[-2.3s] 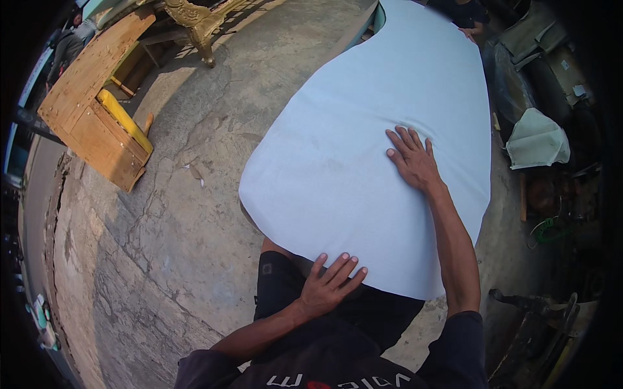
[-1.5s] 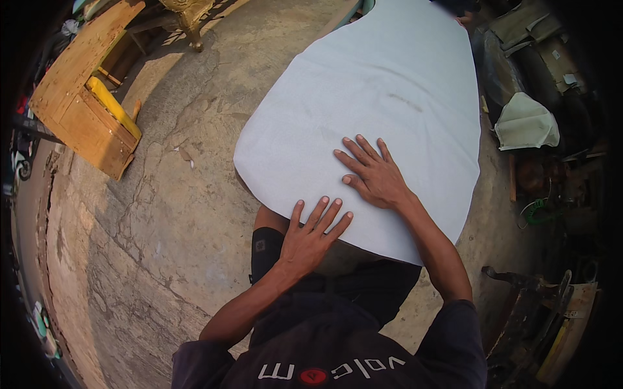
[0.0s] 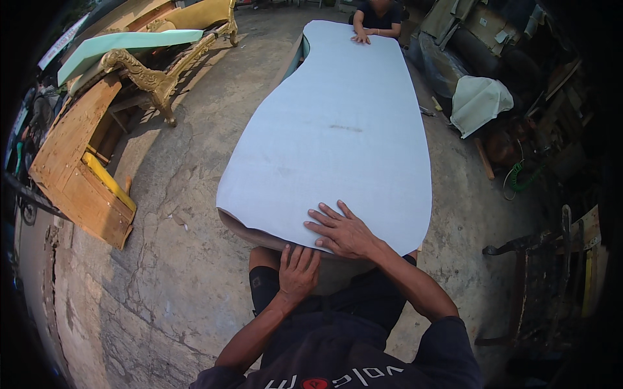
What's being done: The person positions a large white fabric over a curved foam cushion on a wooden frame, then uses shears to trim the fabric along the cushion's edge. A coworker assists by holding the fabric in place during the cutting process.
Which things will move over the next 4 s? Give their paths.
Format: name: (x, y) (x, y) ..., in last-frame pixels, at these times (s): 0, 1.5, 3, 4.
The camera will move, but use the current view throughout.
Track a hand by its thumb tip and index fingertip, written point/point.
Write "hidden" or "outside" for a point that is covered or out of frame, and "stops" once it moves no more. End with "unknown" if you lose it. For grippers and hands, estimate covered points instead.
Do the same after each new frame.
large white fabric sheet: (341, 126) (345, 126) (345, 120) (337, 82)
left hand: (317, 263)/(318, 250) (330, 264)/(329, 252) (217, 191)/(214, 192) (227, 244)/(226, 247)
right hand: (317, 243)/(307, 223) (311, 153)/(317, 135) (416, 229)/(414, 231) (293, 232)/(310, 231)

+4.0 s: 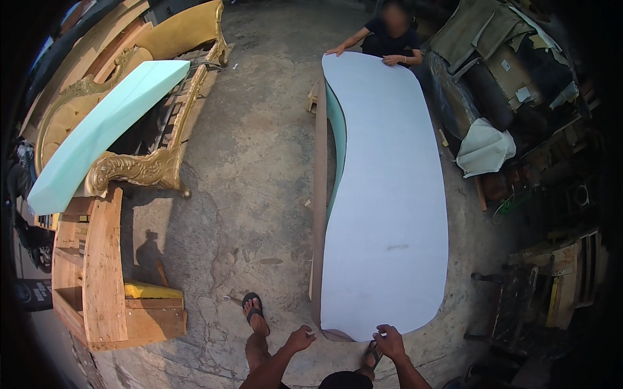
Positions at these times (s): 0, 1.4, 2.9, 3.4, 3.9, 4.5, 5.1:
large white fabric sheet: (385, 185) (383, 150) (383, 146) (389, 207) (391, 227) stops
left hand: (315, 334)/(307, 331) (346, 169)/(345, 167) (347, 152)/(342, 155) (332, 139)/(328, 144) (329, 125)/(325, 132) stops
right hand: (374, 336)/(379, 328) (350, 164)/(352, 158) (339, 169)/(341, 165) (332, 341)/(331, 357) (322, 336)/(323, 342) (325, 343)/(319, 343) (319, 346)/(313, 347)

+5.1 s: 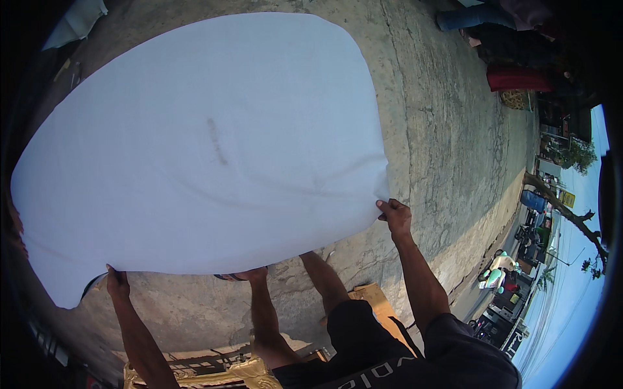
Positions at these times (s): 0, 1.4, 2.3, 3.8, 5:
large white fabric sheet: (190, 156) (171, 159) (154, 173) (78, 218) (37, 281)
left hand: (106, 263)/(112, 258) (111, 267)/(116, 261) (113, 267)/(118, 264) (119, 273)/(127, 270) (57, 287)/(59, 287)
right hand: (379, 202)/(379, 205) (333, 27)/(335, 23) (326, 22)/(329, 6) (145, 256)/(120, 244) (59, 294)/(56, 286)

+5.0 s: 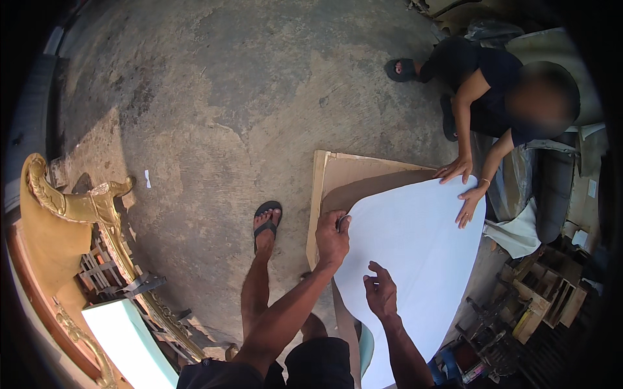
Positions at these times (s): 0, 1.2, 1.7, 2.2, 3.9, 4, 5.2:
large white fabric sheet: (414, 272) (416, 261) (386, 268) (386, 268) (385, 310) (385, 312) (360, 288)
left hand: (348, 218)/(342, 213) (346, 220)/(342, 211) (289, 211)/(286, 212) (240, 337)/(238, 335) outside outside (360, 383)/(360, 381)
right hand: (367, 277)/(373, 263) (416, 201)/(416, 193) (393, 272)/(401, 256) (351, 374)/(355, 368) (387, 377)/(387, 373) (387, 377)/(388, 372) (396, 369)/(393, 367)

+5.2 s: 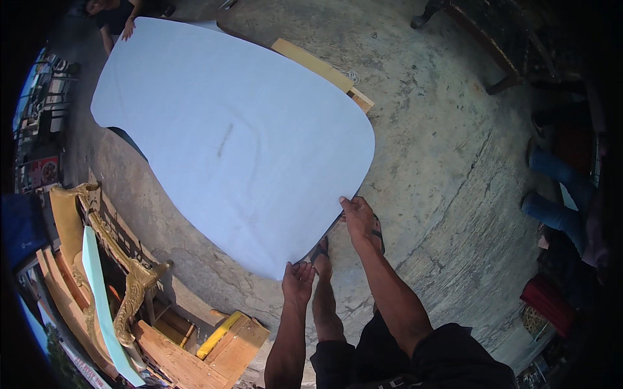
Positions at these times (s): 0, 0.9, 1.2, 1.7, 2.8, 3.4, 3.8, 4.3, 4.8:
large white fabric sheet: (224, 131) (237, 112) (238, 108) (244, 107) (240, 109) (242, 109) (247, 110) (250, 113) (254, 121)
left hand: (285, 264)/(298, 264) (276, 265)/(273, 272) (280, 259)/(279, 265) (282, 261)/(286, 258) (287, 267)/(290, 262) (288, 268)/(290, 262) (289, 270)/(291, 265) (282, 273)/(286, 273) (294, 268)/(295, 264)
right hand: (341, 199)/(345, 202) (358, 171)/(360, 173) (366, 156)/(368, 155) (371, 152)/(373, 152) (376, 157)/(374, 153) (379, 159)/(376, 153) (381, 161)/(378, 154) (375, 167)/(374, 162) (349, 208)/(348, 203)

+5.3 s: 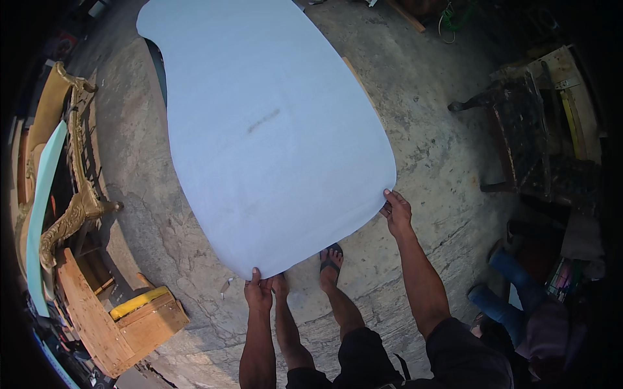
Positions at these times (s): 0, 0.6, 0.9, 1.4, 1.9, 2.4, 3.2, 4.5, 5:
large white fabric sheet: (268, 117) (268, 69) (268, 69) (268, 69) (268, 69) (268, 69) (236, 71) (235, 69) (232, 67)
left hand: (253, 269)/(253, 264) (208, 335)/(211, 333) (152, 301)/(156, 301) (78, 172)/(81, 173) (67, 128)/(68, 131) (113, 5)/(114, 6) outside outside outside
right hand: (385, 191)/(383, 190) (348, 281)/(350, 280) (290, 269)/(294, 267) (203, 192)/(202, 194) (119, 45)/(122, 47) (105, 71)/(105, 75) (139, 29)/(140, 35) (143, 24)/(143, 26) (142, 25)/(142, 27)

